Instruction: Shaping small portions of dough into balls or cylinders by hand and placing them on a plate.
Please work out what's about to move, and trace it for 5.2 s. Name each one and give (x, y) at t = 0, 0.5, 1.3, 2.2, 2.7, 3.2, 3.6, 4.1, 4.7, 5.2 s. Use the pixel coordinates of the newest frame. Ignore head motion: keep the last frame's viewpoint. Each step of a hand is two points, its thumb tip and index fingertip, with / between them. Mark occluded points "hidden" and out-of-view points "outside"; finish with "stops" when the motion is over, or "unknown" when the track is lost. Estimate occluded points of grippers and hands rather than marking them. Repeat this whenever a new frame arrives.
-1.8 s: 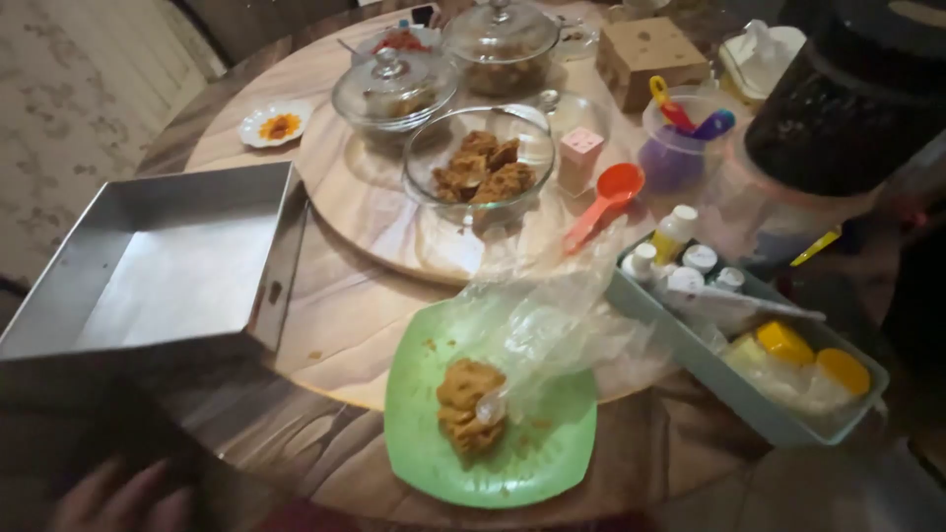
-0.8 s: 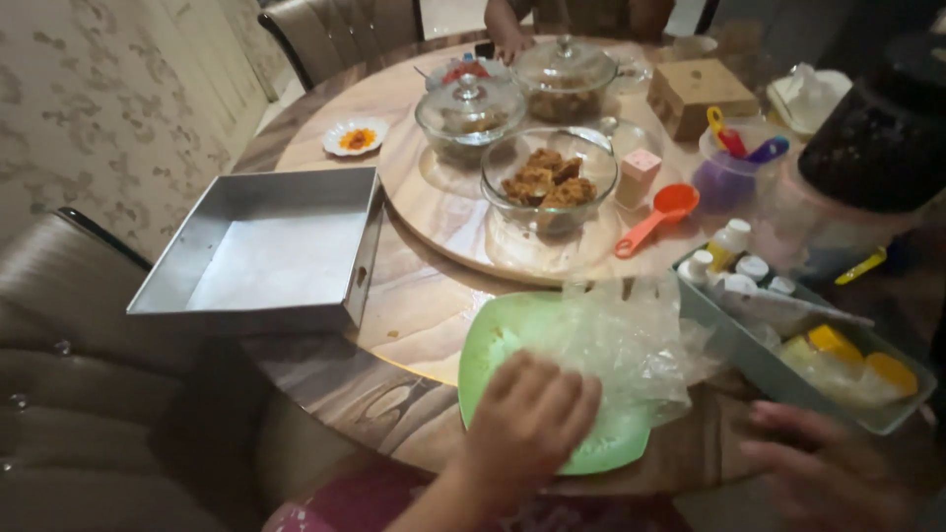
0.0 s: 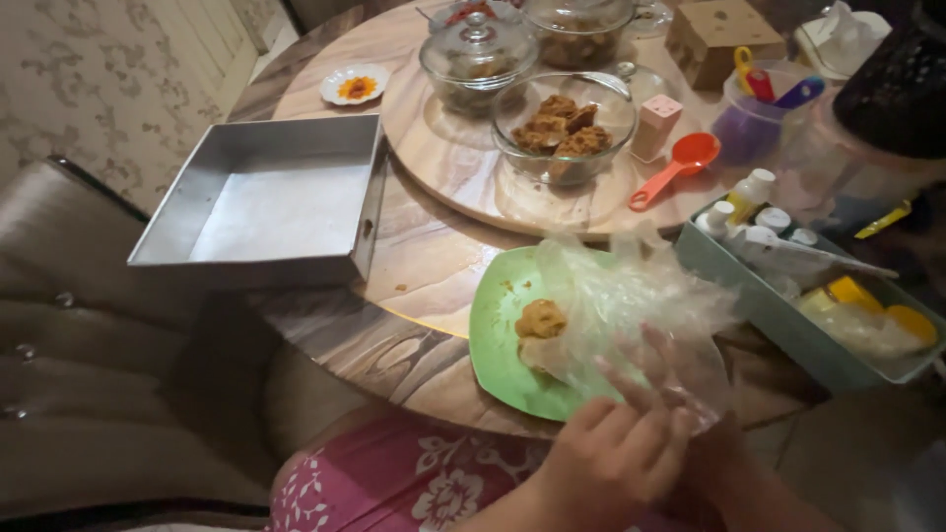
left hand: (686, 440)/(685, 417) (728, 444)/(718, 446) (719, 450)/(729, 444) (614, 382)/(622, 353) (647, 300)/(651, 259) (491, 164)/(487, 153) (481, 160)/(490, 150) (446, 148)/(438, 128) (430, 146)/(421, 121) (394, 160)/(380, 170)
right hand: (625, 399)/(606, 360) (568, 351)/(608, 283) (575, 343)/(571, 302) (869, 132)/(785, 131) (891, 130)/(888, 67) (686, 160)/(697, 93) (630, 155)/(620, 129) (628, 159)/(619, 156) (630, 169)/(624, 152) (622, 126)/(603, 119)

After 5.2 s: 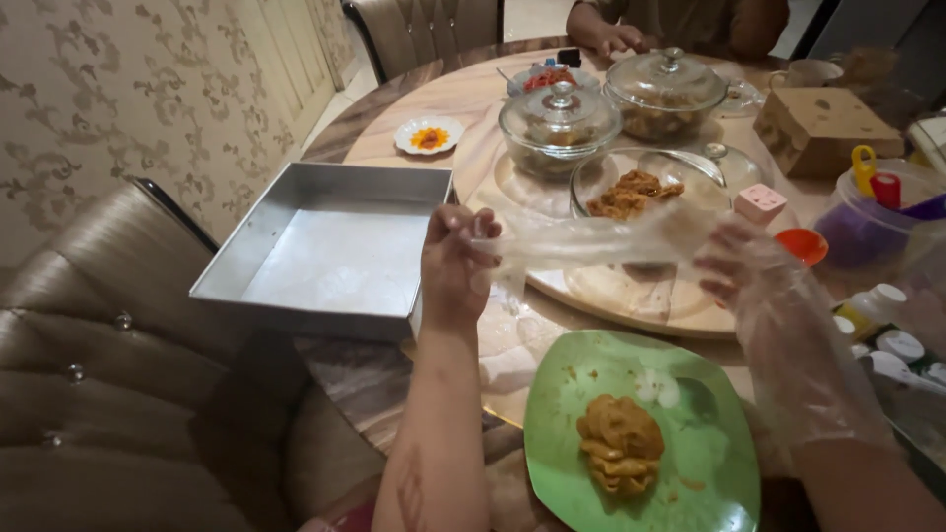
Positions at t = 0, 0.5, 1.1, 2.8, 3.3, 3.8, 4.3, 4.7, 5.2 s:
lump of brown dough: (621, 443) (621, 443) (621, 443) (621, 443) (621, 443) (621, 443) (603, 448) (606, 434) (611, 424)
left hand: (469, 225)/(452, 233) (497, 252)/(472, 286) (493, 260)/(483, 221) (635, 277)/(660, 232) (553, 240)/(630, 195) (526, 236)/(568, 172) (502, 223)/(539, 172) (504, 225)/(553, 185) (515, 246)/(571, 208)
right hand: (733, 225)/(705, 211) (719, 256)/(655, 251) (701, 274)/(693, 231) (615, 401)/(594, 388) (581, 430)/(557, 414) (592, 433)/(579, 415) (578, 489)/(568, 410) (580, 427)/(594, 427) (586, 444)/(594, 418)

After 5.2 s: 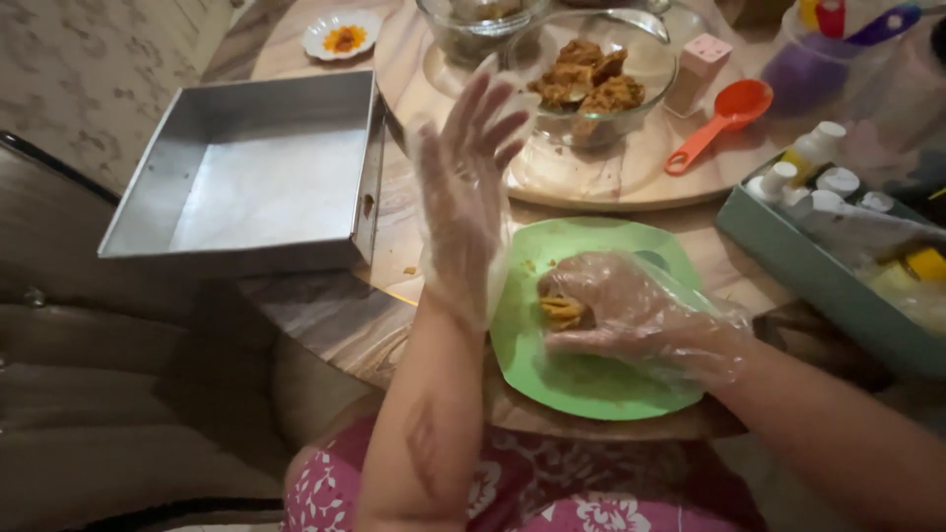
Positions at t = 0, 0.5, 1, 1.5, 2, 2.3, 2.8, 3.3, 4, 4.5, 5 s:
lump of brown dough: (566, 307) (588, 315) (606, 322) (623, 328) (564, 312) (579, 323) (601, 319) (569, 315) (569, 315) (569, 315) (547, 297)
square metal baking pan: (251, 171) (251, 171) (251, 171) (251, 171) (251, 171) (251, 171) (251, 171) (251, 171) (279, 230) (288, 244) (288, 244)
left hand: (433, 131)/(493, 79) (679, 323)/(666, 284) (676, 310)/(658, 300) (664, 274)/(617, 310) (588, 260)/(598, 225) (636, 269)/(619, 234) (633, 247)/(611, 194) (520, 186)/(496, 150) (380, 339)/(369, 327) (471, 366)/(457, 320) (541, 352)/(520, 305)
right hand: (544, 330)/(550, 305) (743, 157)/(653, 149) (740, 143)/(666, 162) (744, 144)/(657, 178) (688, 169)/(618, 205) (676, 165)/(612, 198) (705, 161)/(647, 195) (711, 166)/(644, 209) (689, 173)/(627, 217) (613, 214)/(599, 223) (553, 337)/(573, 286)

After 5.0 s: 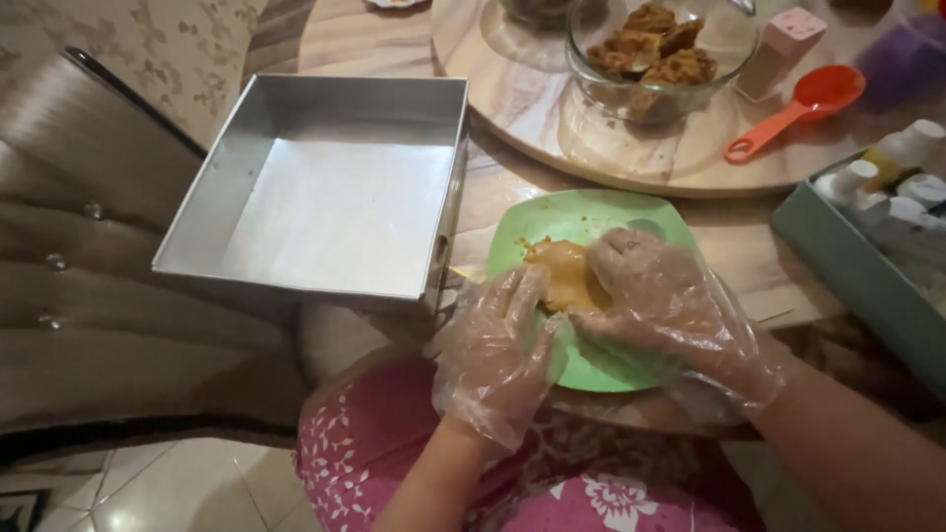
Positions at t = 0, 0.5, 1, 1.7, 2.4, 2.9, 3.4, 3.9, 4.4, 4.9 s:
lump of brown dough: (571, 276) (559, 277) (566, 277) (549, 283) (538, 285) (552, 281) (584, 237) (602, 268) (573, 282) (569, 267)
left hand: (556, 330)/(542, 280) (555, 337)/(538, 277) (552, 324)/(536, 271) (568, 332)/(511, 258) (542, 327)/(497, 262) stops
right hand: (570, 317)/(599, 269) (578, 289)/(591, 288) (623, 304)/(616, 276) (570, 275)/(546, 248) (530, 310)/(514, 272) (546, 299)/(556, 276) (566, 229)/(559, 252) (594, 236)/(589, 229) (550, 287)/(566, 288) (562, 267)/(578, 275)

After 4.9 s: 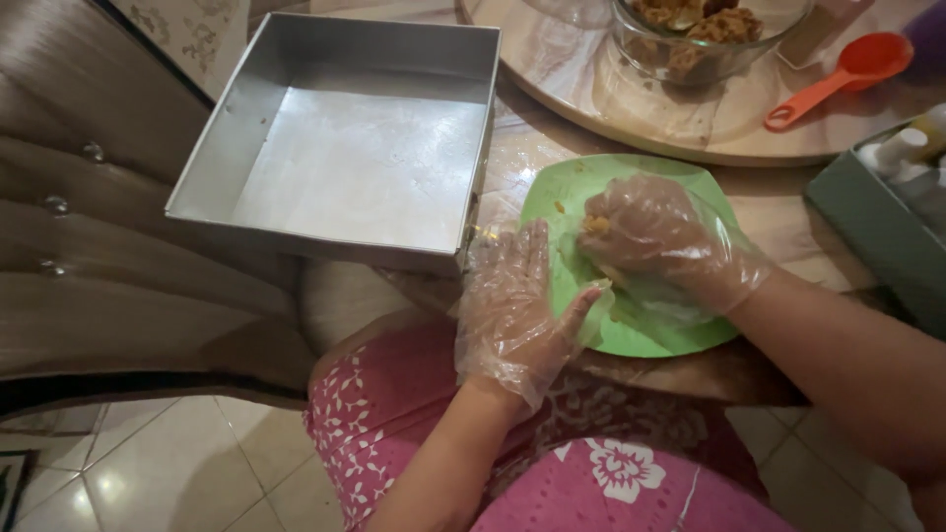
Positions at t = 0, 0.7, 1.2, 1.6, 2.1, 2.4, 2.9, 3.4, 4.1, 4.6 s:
lump of brown dough: (602, 229) (661, 236) (633, 247) (645, 234) (654, 216) (651, 215) (659, 214) (656, 214) (662, 214) (655, 223)
left hand: (595, 290)/(537, 222) (661, 272)/(625, 190) (680, 255)/(657, 234) (702, 238)/(657, 234) (712, 218)/(658, 225) (712, 225)/(651, 233) (723, 223)/(662, 220) (717, 218)/(668, 207) (742, 209)/(673, 213) (731, 242)/(692, 219)
right hand: (595, 229)/(612, 236) (808, 100)/(679, 86) (788, 69)/(706, 85) (746, 82)/(690, 100) (743, 71)/(690, 99) (736, 79)/(681, 112) (754, 67)/(691, 96) (768, 67)/(698, 93) (776, 61)/(697, 86) (755, 71)/(691, 100)

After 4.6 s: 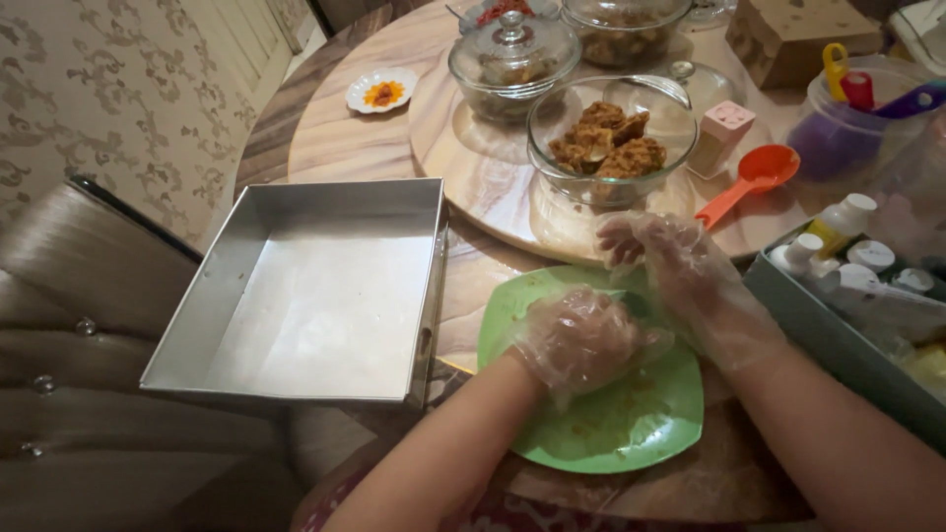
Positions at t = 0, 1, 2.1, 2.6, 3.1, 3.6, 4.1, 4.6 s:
lump of brown dough: (594, 343) (597, 333) (595, 337) (621, 338) (617, 351) (620, 350) (631, 318) (630, 310)
left hand: (663, 358)/(629, 334) (658, 357)/(613, 333) (647, 360)/(605, 351) (651, 400)/(642, 323) (602, 388)/(590, 343) (615, 377)/(605, 322) (627, 347)/(619, 316) (625, 347)/(609, 307)
right hand: (641, 214)/(601, 235) (627, 228)/(593, 247) (629, 225)/(599, 239) (622, 233)/(595, 256) (626, 236)/(604, 261) (622, 232)/(594, 259) (629, 227)/(595, 246) (629, 232)/(596, 250)

